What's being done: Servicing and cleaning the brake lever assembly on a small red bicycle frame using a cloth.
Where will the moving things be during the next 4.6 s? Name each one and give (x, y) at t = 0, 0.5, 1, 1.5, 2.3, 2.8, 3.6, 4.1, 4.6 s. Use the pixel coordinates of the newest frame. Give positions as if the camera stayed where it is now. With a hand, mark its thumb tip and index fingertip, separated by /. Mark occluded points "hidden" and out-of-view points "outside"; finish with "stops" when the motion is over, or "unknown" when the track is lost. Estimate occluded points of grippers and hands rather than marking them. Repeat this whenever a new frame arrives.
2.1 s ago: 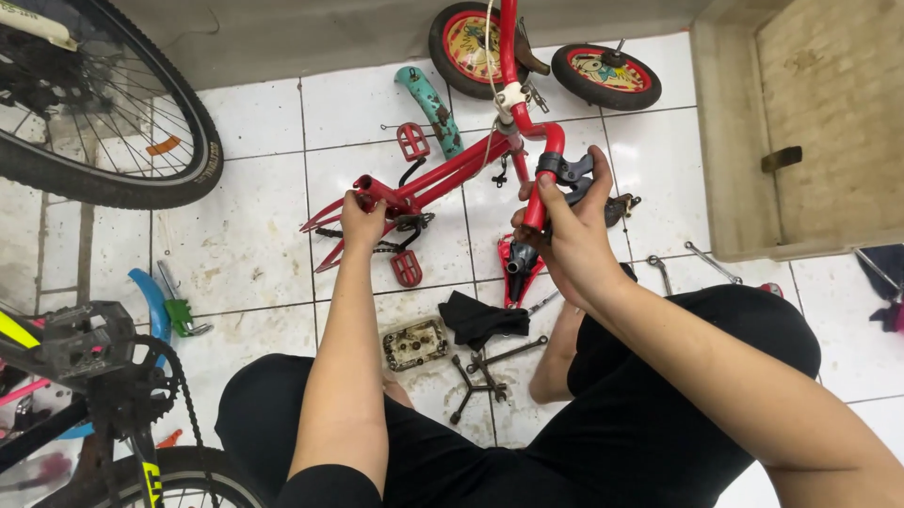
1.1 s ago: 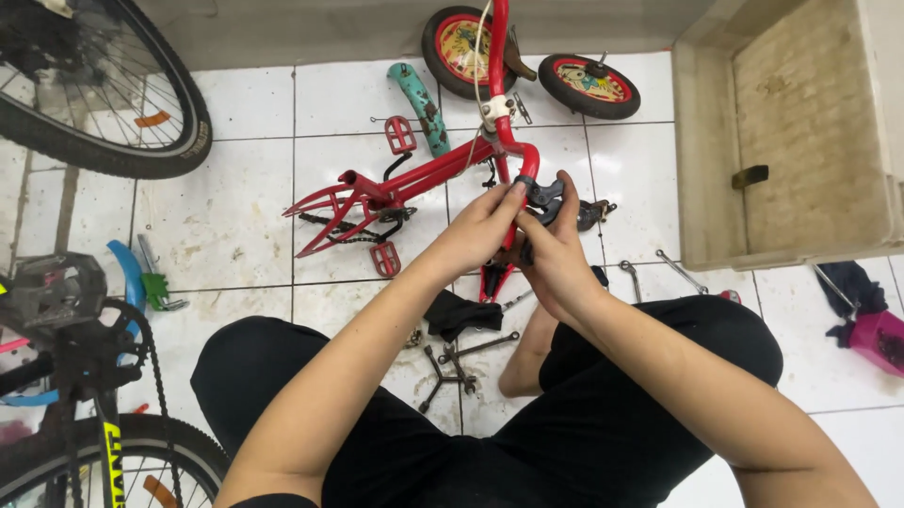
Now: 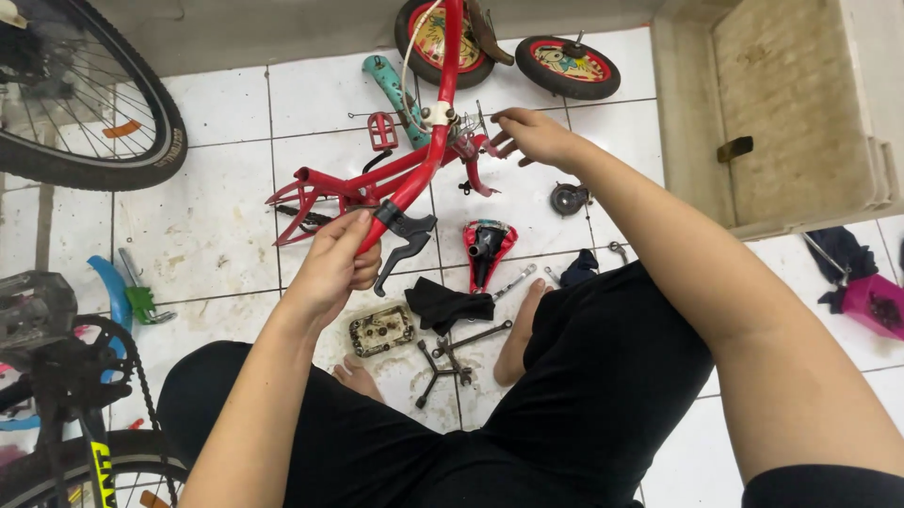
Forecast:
small red bicycle frame with handlebar: (435, 155) (426, 144) (405, 150) (390, 167) (385, 178) (389, 176) (379, 189) (376, 185) (380, 177)
left hand: (364, 214)/(385, 224) (332, 194)/(360, 195) (305, 175)/(320, 173) (333, 187)/(319, 203) (364, 267)/(322, 262) (367, 272)/(322, 258) (379, 242)/(320, 237) (365, 247)/(314, 236) (366, 243)/(315, 220)
right hand: (502, 122)/(494, 124) (475, 130)/(470, 129) (444, 145)/(440, 139) (430, 152)/(424, 144) (430, 168)/(424, 163) (432, 154)/(426, 151) (488, 178)/(442, 127) (474, 228)/(465, 201) (491, 266)/(488, 272)

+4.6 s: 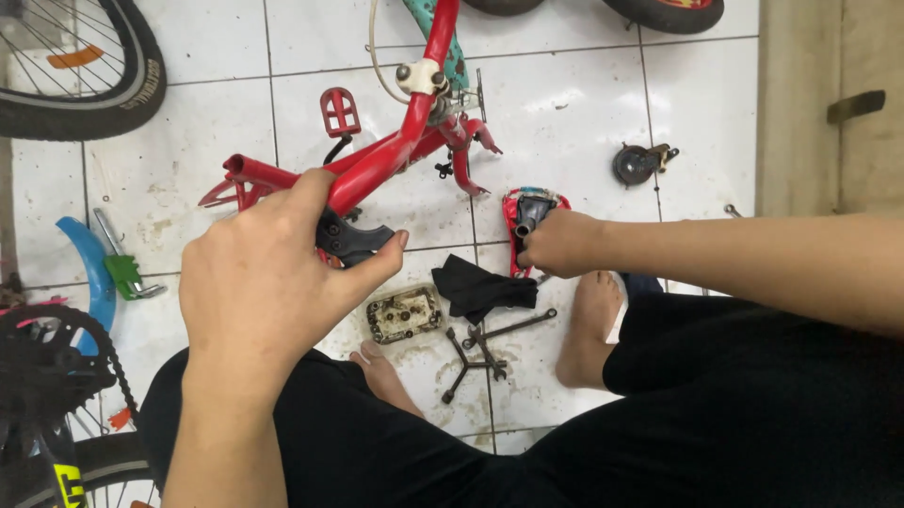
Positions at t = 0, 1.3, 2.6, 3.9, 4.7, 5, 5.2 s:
small red bicycle frame with handlebar: (425, 138) (426, 161) (434, 155) (435, 156) (426, 152) (428, 158) (431, 157)
black cloth: (479, 289) (502, 113) (511, 118) (490, 128) (472, 154) (493, 139) (531, 162)
left hand: (401, 243)/(322, 205) (403, 259)/(313, 240) (410, 273)/(321, 250) (412, 272)/(327, 246) (415, 267)/(331, 232) (411, 274)/(319, 249) (412, 274)/(320, 248)
right hand: (546, 254)/(542, 260) (490, 104)/(497, 32) (511, 105)/(504, 84) (481, 103)/(486, 95) (496, 112)/(488, 133) (514, 97)/(520, 116) (535, 128)/(562, 132)

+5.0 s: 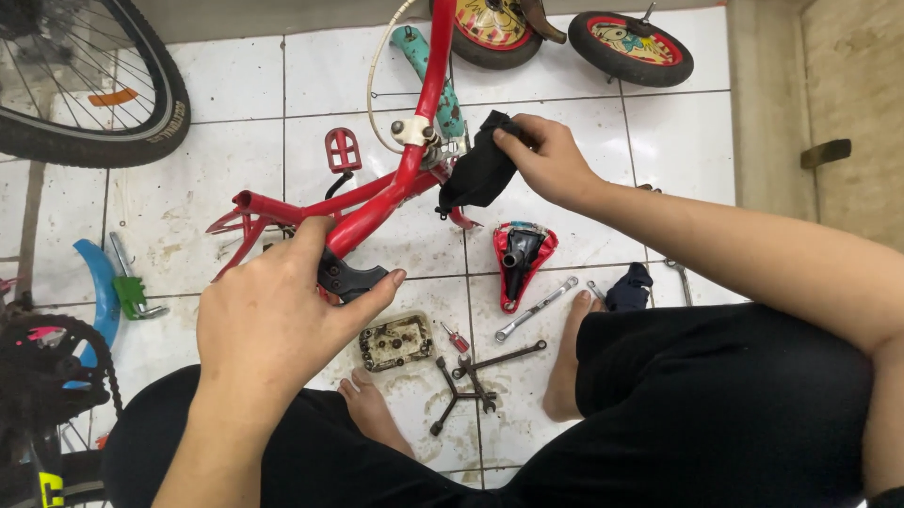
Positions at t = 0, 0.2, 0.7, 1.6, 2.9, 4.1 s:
black cloth: (480, 169) (513, 189) (514, 188) (473, 179) (479, 168) (493, 172)
right hand: (499, 134)/(505, 151) (517, 161)/(541, 164) (512, 155)/(521, 164) (466, 172)/(459, 148) (482, 139)/(483, 131) (485, 137)/(482, 137)

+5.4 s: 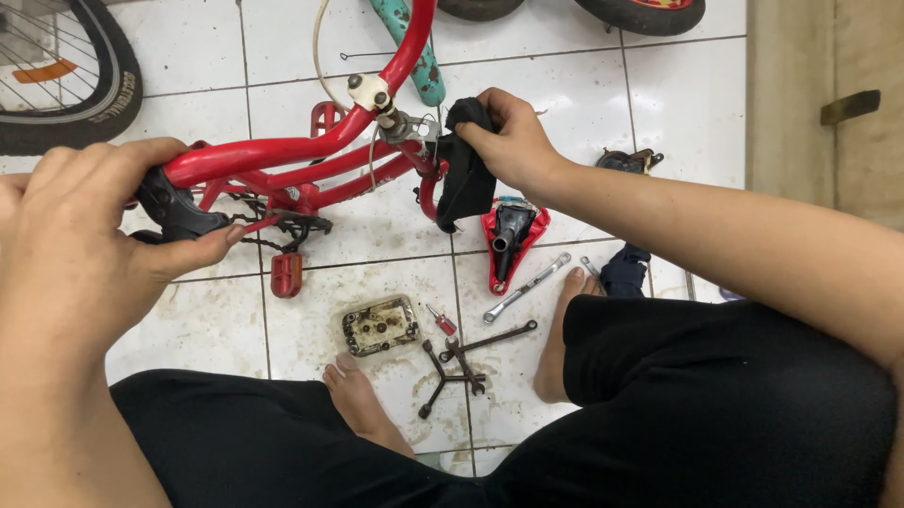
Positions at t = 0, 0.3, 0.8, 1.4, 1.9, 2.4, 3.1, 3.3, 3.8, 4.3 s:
small red bicycle frame with handlebar: (391, 155) (382, 159) (369, 162) (360, 164) (353, 162) (347, 161) (341, 167) (348, 162) stops
black cloth: (466, 167) (470, 168) (468, 166) (452, 149) (448, 144) (466, 136) (454, 128) (445, 145) (445, 152) (441, 146)
left hand: (237, 238)/(178, 156) (241, 254)/(178, 169) (243, 252)/(183, 170) (249, 257)/(182, 176) (251, 258)/(183, 177) (252, 258)/(182, 183) (254, 256)/(185, 185) stops
right hand: (463, 123)/(470, 125) (461, 130)/(471, 131) (459, 133)/(469, 133) (445, 118)/(462, 111) (439, 113)/(448, 109) (477, 83)/(481, 87) (456, 116)/(438, 99) (451, 133)/(430, 121) (454, 127)/(442, 114) (449, 98)/(450, 105)

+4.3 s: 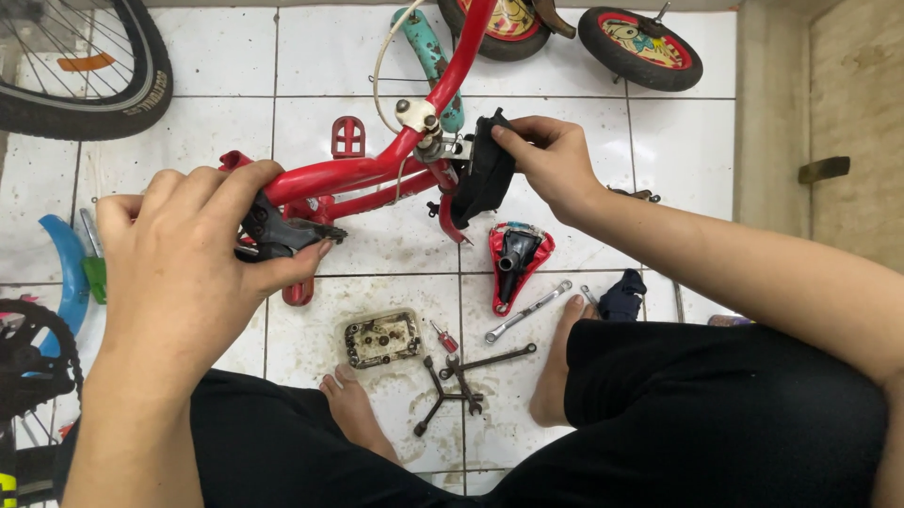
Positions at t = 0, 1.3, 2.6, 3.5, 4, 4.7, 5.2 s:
black cloth: (483, 171) (465, 187) (463, 179) (461, 182) (460, 168) (504, 207) (554, 167)
right hand: (497, 130)/(495, 136) (482, 157)/(482, 147) (478, 172)/(479, 149) (498, 144)/(484, 155) (474, 160)/(473, 146) (491, 186)/(473, 185) (532, 135)/(538, 134)

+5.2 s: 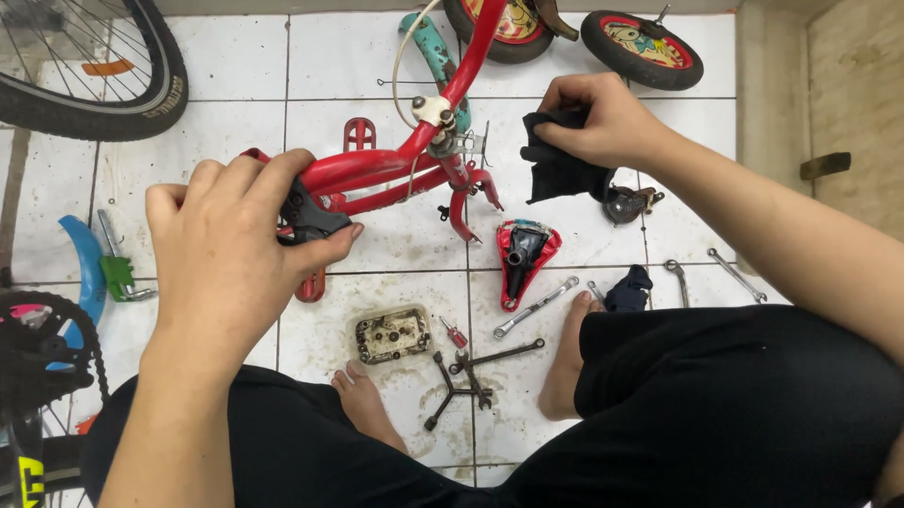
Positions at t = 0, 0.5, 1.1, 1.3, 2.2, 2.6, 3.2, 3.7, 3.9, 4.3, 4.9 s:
small red bicycle frame with handlebar: (429, 168) (421, 181) (403, 193) (395, 201) (377, 221) (385, 215) (405, 194) stops
black cloth: (562, 159) (568, 146) (493, 84) (335, 126) (299, 173) (315, 176) (390, 177) (460, 105) (540, 102) (472, 89) (535, 140)
left hand: (359, 233)/(305, 166) (364, 234)/(305, 169) (358, 232)/(298, 176) (360, 231)/(265, 159) (345, 215)/(235, 105) (347, 217)/(235, 108) (363, 220)/(265, 131) (370, 230)/(285, 158) (374, 226)/(289, 202) (375, 224)/(292, 201) (381, 232)/(291, 212)
right hand: (541, 128)/(546, 127) (560, 70)/(561, 90) outside (309, 26)/(327, 12) (333, 178)/(272, 145) (362, 189)/(302, 156) (409, 211)/(385, 135) (489, 23)/outside (541, 40)/(531, 21) (495, 95)/(451, 82) (539, 105)/(506, 102)

